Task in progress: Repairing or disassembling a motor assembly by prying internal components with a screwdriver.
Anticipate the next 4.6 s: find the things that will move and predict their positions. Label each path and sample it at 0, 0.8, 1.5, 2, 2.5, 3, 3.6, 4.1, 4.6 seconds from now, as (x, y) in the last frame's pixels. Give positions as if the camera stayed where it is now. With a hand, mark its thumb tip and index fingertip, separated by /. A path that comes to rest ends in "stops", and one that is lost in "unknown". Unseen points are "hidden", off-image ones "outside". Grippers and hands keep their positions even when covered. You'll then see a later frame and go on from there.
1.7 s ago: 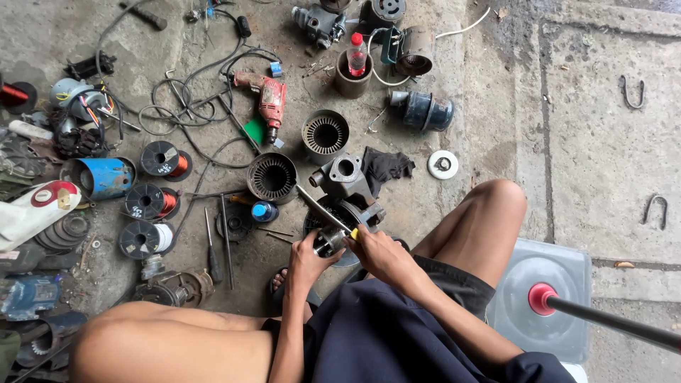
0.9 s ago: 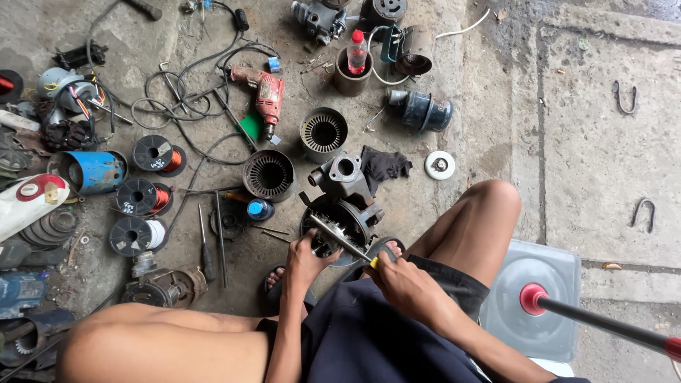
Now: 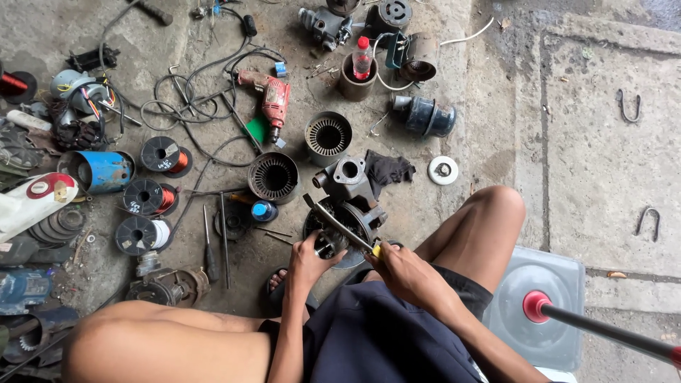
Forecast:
wire brush with yellow handle: (351, 234) (330, 211) (345, 225) (341, 219) (331, 213) (313, 204) (317, 210) (376, 267) (375, 261)
right hand: (370, 259)/(381, 257) (347, 239)/(360, 237) (364, 249)/(377, 244) (362, 245)/(374, 244) (350, 239)/(361, 237) (334, 233)/(345, 232) (333, 238)/(350, 241) (399, 293)/(418, 294) (394, 291)/(410, 294)

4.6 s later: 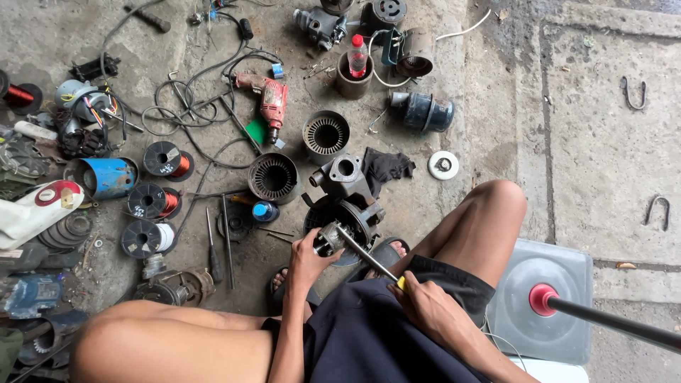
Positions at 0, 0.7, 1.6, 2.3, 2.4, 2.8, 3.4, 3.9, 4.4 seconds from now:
wire brush with yellow handle: (376, 263) (362, 248) (330, 220) (349, 236) (350, 236) (345, 230) (339, 227) (317, 211) (329, 218)
right hand: (395, 293)/(411, 295) (379, 274)/(392, 267) (349, 243)/(361, 242) (368, 258)/(381, 258) (367, 261)/(381, 262) (363, 253)/(377, 253) (358, 249)/(372, 251) (335, 240)/(348, 235) (345, 245)/(359, 246)

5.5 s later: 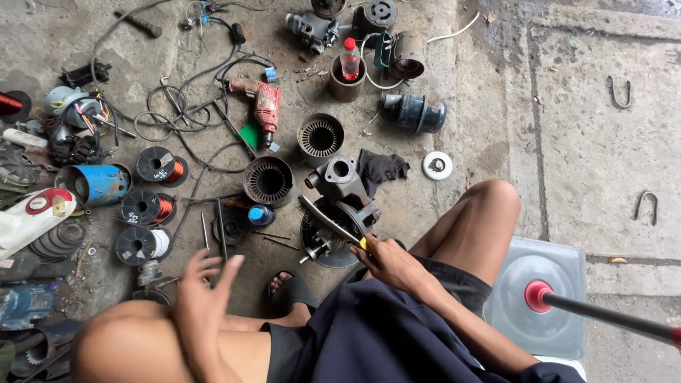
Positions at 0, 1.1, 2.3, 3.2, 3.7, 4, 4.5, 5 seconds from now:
wire brush with yellow handle: (337, 228) (356, 260) (313, 216) (331, 238) (335, 241) (308, 213) (307, 214) (349, 247)
left hand: (239, 262)/(205, 253) (334, 259)/(317, 241) (337, 253)/(318, 240) (335, 252)/(315, 238) stops
right hand: (354, 250)/(368, 258) (378, 285)/(380, 253) (337, 238)/(349, 233) (351, 262)/(363, 256) (356, 263)/(368, 257) (330, 238)/(341, 232) (328, 239)/(340, 235) (375, 268)/(384, 251)

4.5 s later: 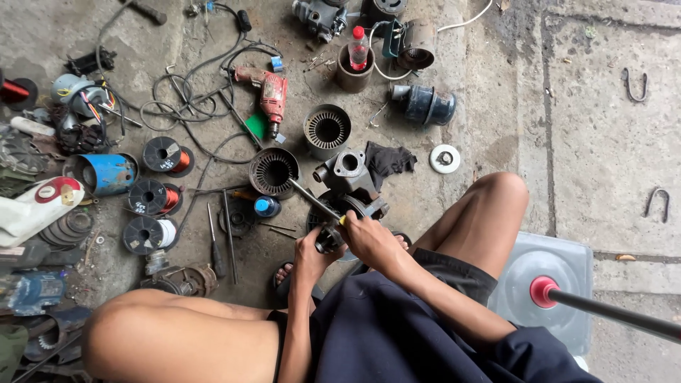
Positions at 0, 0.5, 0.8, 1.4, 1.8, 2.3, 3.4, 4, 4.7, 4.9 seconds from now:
wire brush with yellow handle: (320, 206) (364, 240) (364, 247) (360, 234) (323, 202) (344, 217) (345, 233) (333, 227) (327, 202) (350, 231)
right hand: (341, 232)/(353, 228) (390, 263)/(399, 246) (388, 272)/(404, 269) (385, 259)/(394, 247) (343, 226)/(353, 221) (362, 243)/(373, 239) (367, 255)/(377, 251) (356, 251)/(370, 244) (348, 227)/(361, 221) (374, 257)/(386, 248)

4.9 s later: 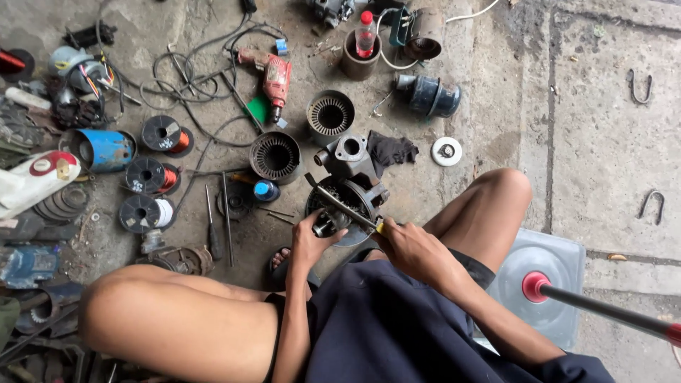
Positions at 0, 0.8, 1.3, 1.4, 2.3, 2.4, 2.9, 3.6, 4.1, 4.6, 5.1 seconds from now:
wire brush with yellow handle: (354, 214) (342, 187) (343, 195) (368, 224) (350, 207) (369, 229) (365, 224) (321, 190) (329, 193) (329, 195) (332, 206)
right hand: (377, 240)/(389, 233) (351, 209)/(368, 209) (358, 217)/(375, 218) (385, 253)/(404, 252) (364, 230)/(381, 230) (384, 258)/(402, 254) (375, 252)/(398, 252) (331, 211)/(349, 208) (339, 212)/(355, 214) (337, 216)/(356, 215) (342, 227)/(360, 229)

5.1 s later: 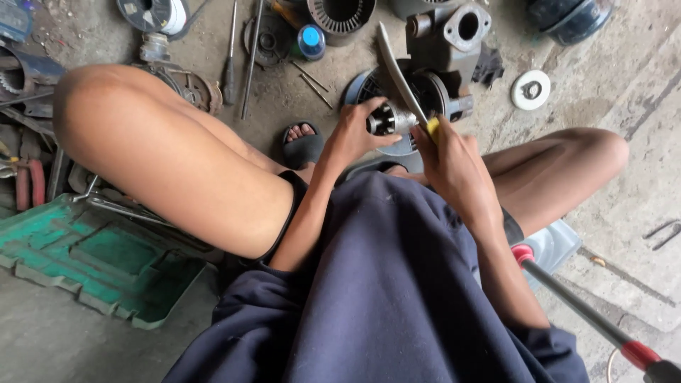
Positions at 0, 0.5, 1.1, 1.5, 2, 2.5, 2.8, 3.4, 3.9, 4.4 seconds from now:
wire brush with yellow handle: (412, 101) (422, 107) (421, 155) (430, 110) (427, 103) (427, 97) (436, 137) (424, 81) (431, 102) (414, 117)
right hand: (413, 131)/(429, 143) (419, 135)/(435, 152) (419, 186)/(438, 196) (424, 143)/(442, 159) (425, 134)/(445, 149) (421, 131)/(436, 146) (432, 169)/(448, 185) (420, 116)/(441, 127) (435, 133)/(456, 146) (413, 146)/(430, 155)

